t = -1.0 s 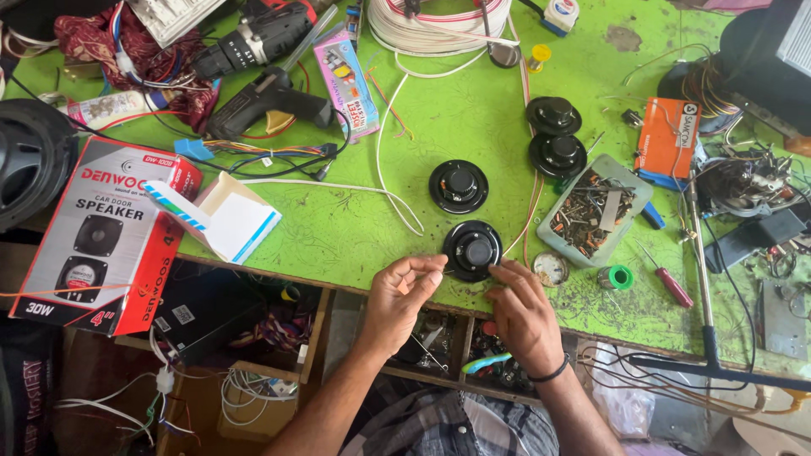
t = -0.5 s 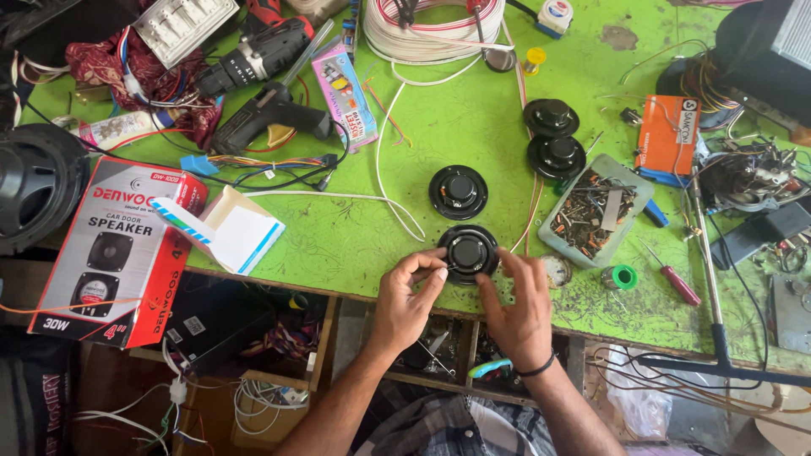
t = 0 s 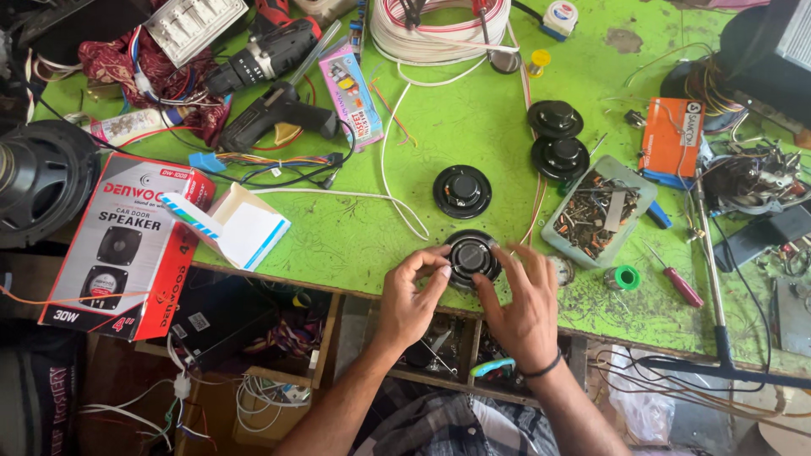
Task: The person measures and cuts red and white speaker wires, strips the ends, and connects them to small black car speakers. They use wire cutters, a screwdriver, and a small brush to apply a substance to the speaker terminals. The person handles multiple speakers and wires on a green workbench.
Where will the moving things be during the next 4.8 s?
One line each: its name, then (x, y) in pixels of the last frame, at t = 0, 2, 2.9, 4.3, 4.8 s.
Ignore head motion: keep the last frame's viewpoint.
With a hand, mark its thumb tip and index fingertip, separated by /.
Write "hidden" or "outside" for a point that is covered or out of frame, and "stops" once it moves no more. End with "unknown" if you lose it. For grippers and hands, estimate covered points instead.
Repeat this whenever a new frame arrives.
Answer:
small black round speaker: (471, 258) (462, 266) (455, 262) (450, 271) (451, 271)
left hand: (446, 270)/(448, 268) (457, 267)/(454, 264) (455, 293)/(448, 285) stops
right hand: (476, 280)/(494, 247) (567, 422)/(644, 395) (469, 289)/(485, 253) (463, 295)/(474, 266) (464, 295)/(476, 266)

